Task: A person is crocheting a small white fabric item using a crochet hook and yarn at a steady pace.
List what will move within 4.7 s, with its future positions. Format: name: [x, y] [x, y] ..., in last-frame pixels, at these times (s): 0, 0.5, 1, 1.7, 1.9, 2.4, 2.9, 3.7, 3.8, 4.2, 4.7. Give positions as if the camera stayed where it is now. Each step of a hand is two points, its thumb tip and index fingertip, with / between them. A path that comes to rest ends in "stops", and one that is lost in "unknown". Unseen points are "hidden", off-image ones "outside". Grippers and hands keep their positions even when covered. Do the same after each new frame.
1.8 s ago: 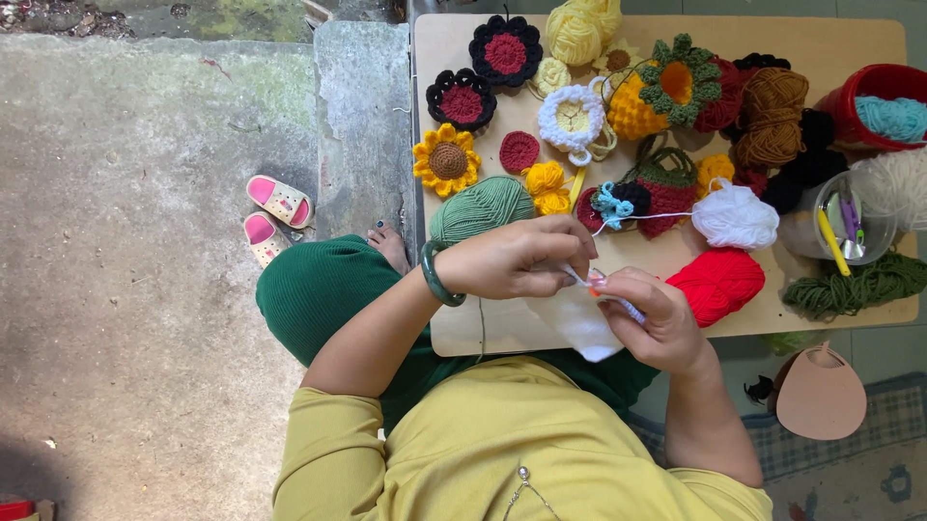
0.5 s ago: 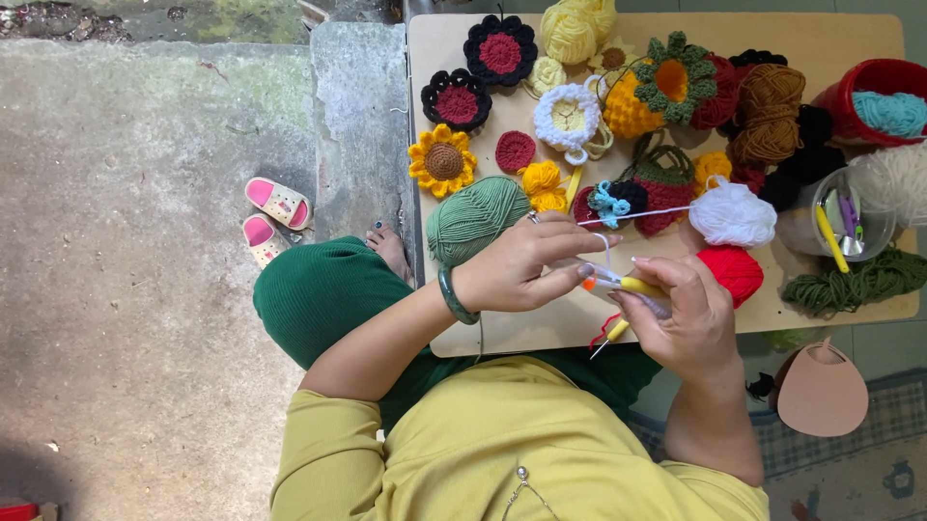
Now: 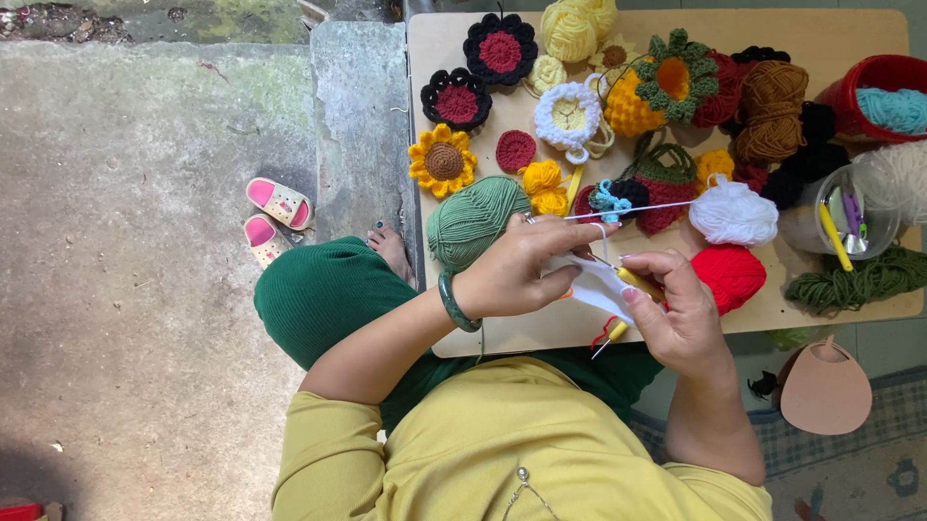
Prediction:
white crochet piece with orange stitch marker: [597, 287] [601, 308] [593, 311] [592, 312] [591, 311] [588, 280] [606, 242] [597, 259] [597, 260] [606, 260] [601, 269]
yellow-handled crochet hook: [634, 279] [620, 287] [610, 281] hidden hidden hidden hidden hidden hidden hidden hidden
left hand: [573, 270]/[607, 231] [571, 290]/[601, 239] [572, 276]/[603, 241] [572, 280]/[597, 248] [572, 278]/[599, 248] [568, 274]/[597, 242] [585, 259]/[608, 246] [580, 260]/[596, 219] [581, 263]/[600, 223] [592, 268]/[615, 232] [580, 274]/[605, 248]
right hand: [629, 290]/[628, 259] [644, 290]/[622, 260] [613, 290]/[601, 266] [623, 291]/[597, 275] [629, 296]/[602, 279] [630, 294]/[597, 273] [622, 280]/[602, 257] [621, 275]/[609, 252] [630, 280]/[609, 256] [639, 287]/[618, 258] [609, 289]/[593, 257]

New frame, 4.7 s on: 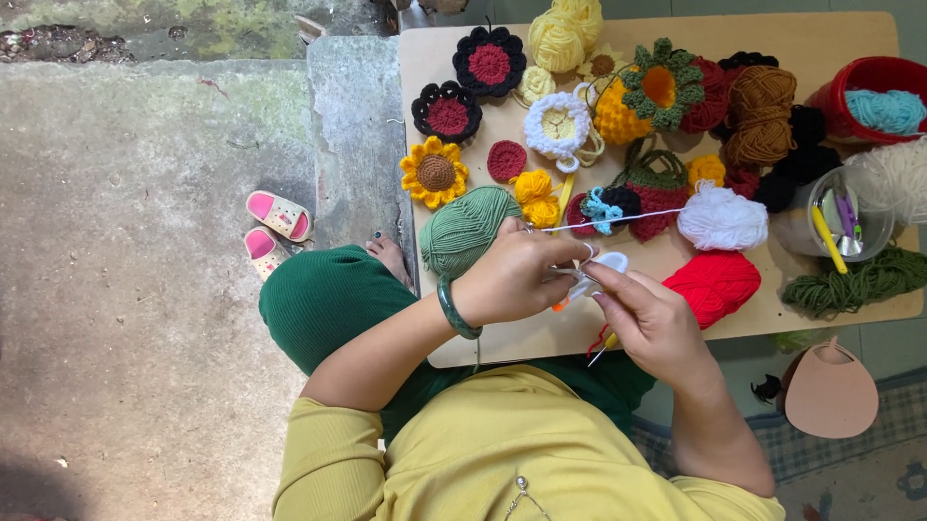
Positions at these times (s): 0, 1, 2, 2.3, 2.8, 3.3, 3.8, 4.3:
white crochet piece with orange stitch marker: [591, 276] [582, 272] [575, 307] [575, 311] [564, 328] [577, 323] [600, 314] [591, 307]
yellow-handled crochet hook: hidden hidden [611, 302] [611, 297] [609, 305] [626, 312] [624, 292] [632, 295]
left hand: [571, 282]/[595, 256] [576, 283]/[590, 249] [555, 301]/[586, 280] [557, 302]/[588, 279] [551, 303]/[590, 290] [567, 307]/[604, 287] [592, 285]/[617, 254] [481, 306]/[366, 164]
right hand: [600, 296]/[582, 265] [593, 289]/[585, 268] [627, 306]/[623, 303] [616, 300]/[616, 294] [629, 311]/[624, 311] [605, 327]/[610, 300] [609, 298]/[603, 292] [623, 306]/[617, 296]

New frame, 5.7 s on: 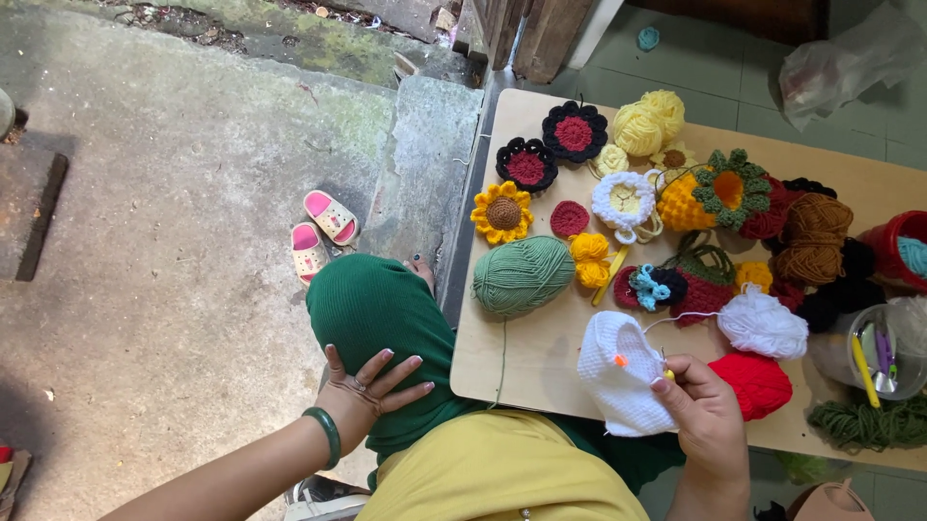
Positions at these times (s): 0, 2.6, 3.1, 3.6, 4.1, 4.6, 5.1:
white crochet piece with orange stitch marker: [626, 373] hidden hidden hidden [743, 464] [664, 411] [665, 410]
yellow-handled crochet hook: [668, 372] hidden hidden hidden [818, 494] [716, 404] [723, 390]
white yarn ball: [763, 324] [892, 230] [828, 161] [768, 179] [715, 349] [712, 320] [712, 320]
left hand: [358, 396]/[430, 388] [827, 224]/[859, 209] [786, 125]/[841, 140] [733, 144]/[773, 151] [719, 355]/[746, 353] [663, 378]/[718, 368] [669, 351]/[666, 393]

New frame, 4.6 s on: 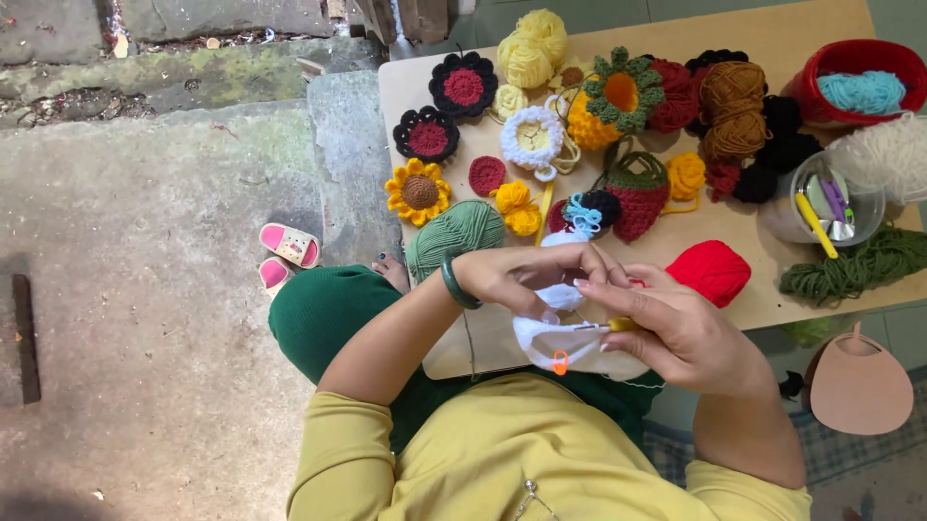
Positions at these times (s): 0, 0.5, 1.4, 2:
white crochet piece with orange stitch marker: [572, 347] [588, 341] [582, 343] [571, 291]
yellow-handled crochet hook: [617, 324] [634, 304] [614, 303] [605, 269]
left hand: [557, 318]/[607, 289] [550, 291]/[571, 329] [526, 304]/[571, 330] [551, 268]/[582, 211]
right hand: [603, 339]/[582, 286] [631, 329]/[606, 272] [605, 327]/[580, 248] [603, 280]/[606, 242]

